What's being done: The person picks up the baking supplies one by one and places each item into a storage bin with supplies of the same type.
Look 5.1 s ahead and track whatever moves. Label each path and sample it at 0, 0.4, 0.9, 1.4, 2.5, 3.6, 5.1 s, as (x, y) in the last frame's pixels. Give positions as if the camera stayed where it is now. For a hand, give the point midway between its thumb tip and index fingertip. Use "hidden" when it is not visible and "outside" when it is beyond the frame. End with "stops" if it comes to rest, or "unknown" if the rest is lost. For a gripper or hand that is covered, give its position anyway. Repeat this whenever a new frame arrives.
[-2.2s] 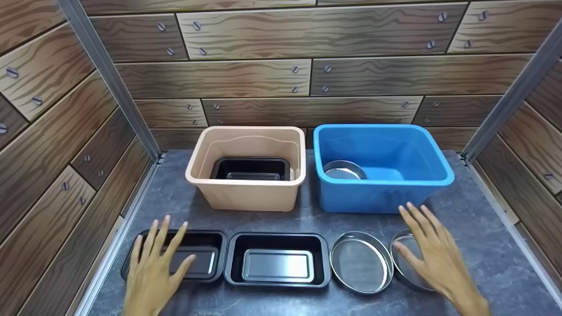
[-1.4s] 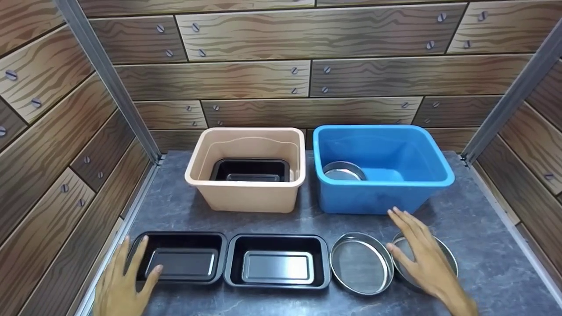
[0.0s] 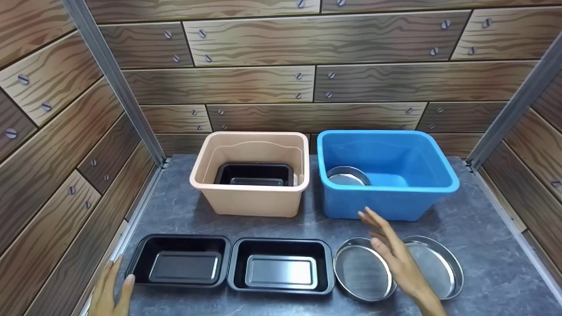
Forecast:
left hand: (139, 265) (135, 265) (140, 268) (143, 267) (145, 267) (148, 262) (155, 263)
right hand: (376, 227) (364, 224) (349, 218) (336, 213) (322, 199) (313, 191) (306, 183)

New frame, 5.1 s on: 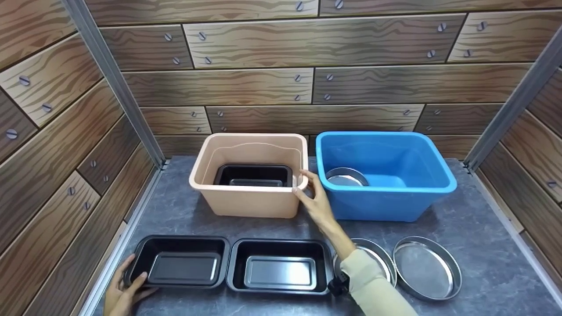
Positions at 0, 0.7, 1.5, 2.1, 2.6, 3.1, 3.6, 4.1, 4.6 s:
black rectangular loaf pan: (177, 262) (178, 261) (176, 262) (175, 260) (173, 259) (168, 255) (164, 247) (163, 239) (164, 227)
left hand: (154, 264) (154, 264) (151, 266) (148, 266) (146, 267) (140, 267) (131, 263) (127, 255) (129, 243)

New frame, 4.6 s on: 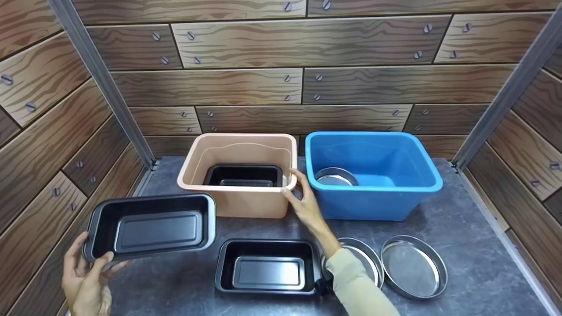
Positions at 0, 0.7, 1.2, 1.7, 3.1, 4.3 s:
black rectangular loaf pan: (151, 227) (165, 205) (180, 185) (200, 171) (222, 160) (229, 168)
left hand: (115, 244) (128, 222) (144, 203) (166, 185) (193, 171) (207, 173)

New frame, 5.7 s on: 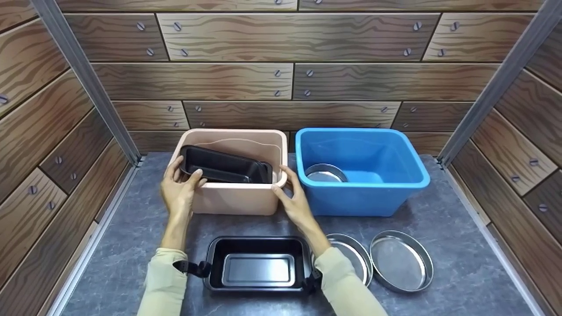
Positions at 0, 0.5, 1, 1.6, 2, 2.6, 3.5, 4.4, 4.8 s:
black rectangular loaf pan: (220, 168) (223, 166) (225, 171) (236, 174) stops
left hand: (204, 168) (205, 171) (206, 171) (201, 178) (199, 181) (205, 190) (212, 204) (210, 221) (208, 229)

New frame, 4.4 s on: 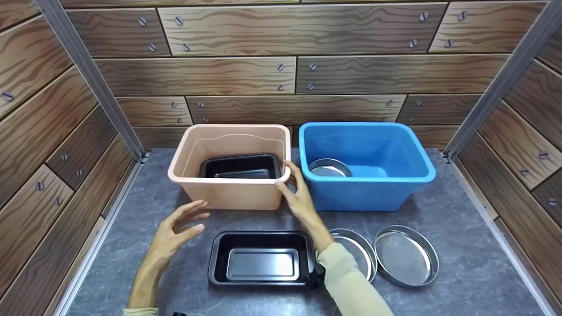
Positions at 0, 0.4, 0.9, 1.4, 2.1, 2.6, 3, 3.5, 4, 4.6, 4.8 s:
left hand: (213, 216) (212, 224) (212, 231) (213, 236) (213, 243) (214, 247) (217, 249) (222, 251) (225, 252) stops

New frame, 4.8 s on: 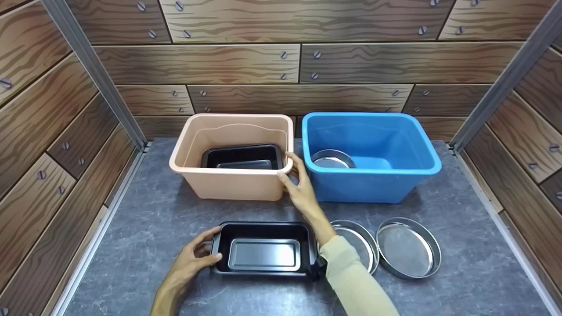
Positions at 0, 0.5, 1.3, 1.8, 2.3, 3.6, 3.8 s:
black rectangular loaf pan: (264, 248) (264, 249) (264, 249) (265, 248) (263, 248) (244, 230) (244, 229)
left hand: (231, 242) (230, 245) (227, 248) (227, 246) (226, 247) (203, 241) (202, 241)

